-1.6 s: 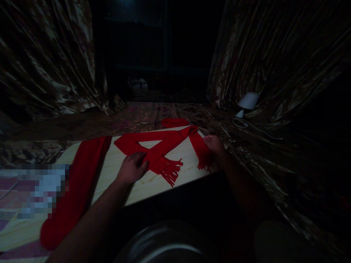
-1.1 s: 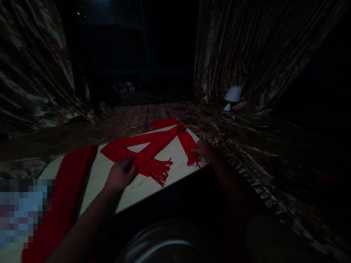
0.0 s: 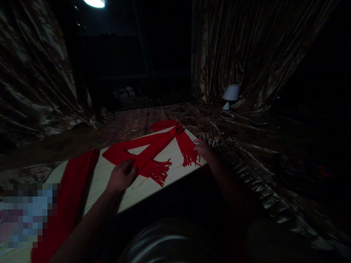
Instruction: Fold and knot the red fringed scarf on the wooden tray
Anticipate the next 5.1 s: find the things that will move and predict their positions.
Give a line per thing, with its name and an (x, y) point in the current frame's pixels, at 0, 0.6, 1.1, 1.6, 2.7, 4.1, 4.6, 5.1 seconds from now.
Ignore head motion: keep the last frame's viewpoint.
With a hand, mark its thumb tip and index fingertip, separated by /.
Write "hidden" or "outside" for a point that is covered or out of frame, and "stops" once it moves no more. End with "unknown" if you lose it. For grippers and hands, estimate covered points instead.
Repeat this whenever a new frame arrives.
red fringed scarf: (154, 148) (153, 148) (154, 148) (153, 150) (149, 153) (145, 159) (145, 162) (143, 160)
right hand: (192, 150)/(193, 142) (191, 149)/(195, 139) (190, 153)/(193, 136) (192, 148)/(193, 139) (180, 153)/(180, 145) (148, 151)/(146, 150) (142, 160)/(141, 154) (147, 157)/(146, 154)

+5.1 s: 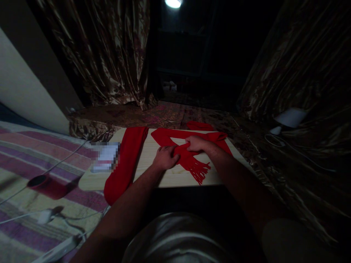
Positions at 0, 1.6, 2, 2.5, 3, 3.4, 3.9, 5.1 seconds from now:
red fringed scarf: (184, 152) (184, 136) (188, 136) (187, 136) (189, 136) (189, 131) (193, 130) (186, 135)
left hand: (179, 154)/(177, 146) (163, 145)/(165, 147) (172, 154)/(173, 149) (176, 154)/(177, 148) (177, 155)/(173, 145) (178, 155)/(172, 145) (175, 151)/(169, 144) (168, 146)/(166, 139)
right hand: (189, 151)/(187, 148) (219, 147)/(218, 145) (182, 158)/(179, 148) (184, 157)/(182, 150) (196, 148)/(199, 147) (204, 138)/(203, 130) (212, 131)/(214, 123) (200, 141)/(201, 136)

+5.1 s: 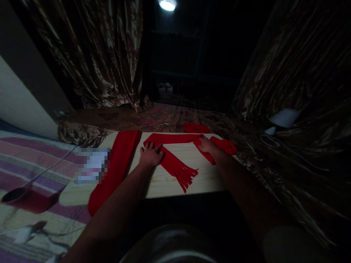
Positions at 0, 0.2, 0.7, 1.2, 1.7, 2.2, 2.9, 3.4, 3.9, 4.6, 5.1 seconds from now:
right hand: (195, 144)/(196, 139) (197, 144)/(198, 141) (199, 144)/(199, 140) (198, 148)/(199, 142) (199, 148)/(203, 140) (204, 151)/(204, 148) (205, 151)/(205, 146) unknown

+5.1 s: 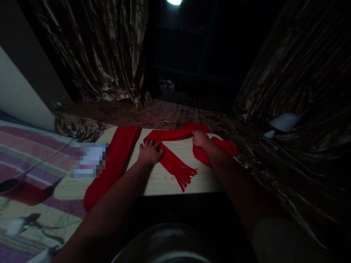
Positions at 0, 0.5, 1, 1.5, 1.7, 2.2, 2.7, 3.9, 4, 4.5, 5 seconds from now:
red fringed scarf: (180, 134) (180, 133) (180, 135) (180, 134) (180, 135) (180, 136) (181, 136) (190, 147) (190, 147) (188, 147) (186, 149)
left hand: (163, 149)/(160, 141) (164, 149)/(160, 141) (164, 149)/(160, 141) (163, 149)/(160, 141) (164, 149)/(160, 141) (163, 149)/(160, 141) (163, 149)/(160, 141) (168, 171)/(175, 165) (171, 169)/(175, 165) (171, 167)/(174, 161) (169, 160)/(172, 156)

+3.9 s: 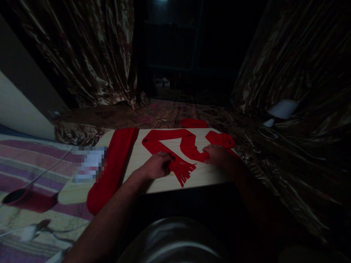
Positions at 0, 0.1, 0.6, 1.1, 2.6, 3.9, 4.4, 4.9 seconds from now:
red fringed scarf: (186, 143) (187, 143) (185, 144) (183, 146) (176, 155) stops
left hand: (167, 168)/(174, 162) (169, 166)/(173, 162) (169, 164)/(172, 158) (167, 158)/(170, 154) (168, 160)/(171, 158) (168, 160)/(169, 151) (164, 145)/(164, 146) (167, 149)/(161, 146)
right hand: (205, 160)/(203, 152) (205, 159)/(202, 156) (195, 158)/(194, 158) (193, 158)/(192, 156) (173, 149)/(178, 141) (185, 164)/(190, 159) (189, 140)/(193, 141) (178, 145)/(179, 139)

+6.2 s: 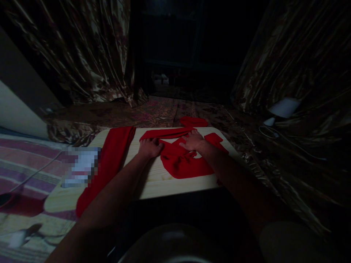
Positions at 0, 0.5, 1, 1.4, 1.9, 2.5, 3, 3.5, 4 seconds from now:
red fringed scarf: (175, 152) (179, 158) (176, 161) (180, 152) (180, 153) (179, 158) (178, 158) (177, 156) (178, 154)
left hand: (163, 143)/(157, 142) (170, 152)/(161, 146) (167, 159)/(166, 151) (168, 156)/(168, 151) (166, 146)/(165, 149) (174, 150)/(164, 141) (170, 143)/(162, 140) (165, 139)/(155, 136) (171, 140)/(165, 139)
right hand: (179, 144)/(183, 137) (173, 149)/(178, 148) (174, 159)/(169, 152) (189, 152)/(179, 149) (190, 145)/(187, 146) (175, 147)/(177, 139) (175, 147)/(177, 138) (172, 142)/(179, 139) (179, 143)/(178, 140)

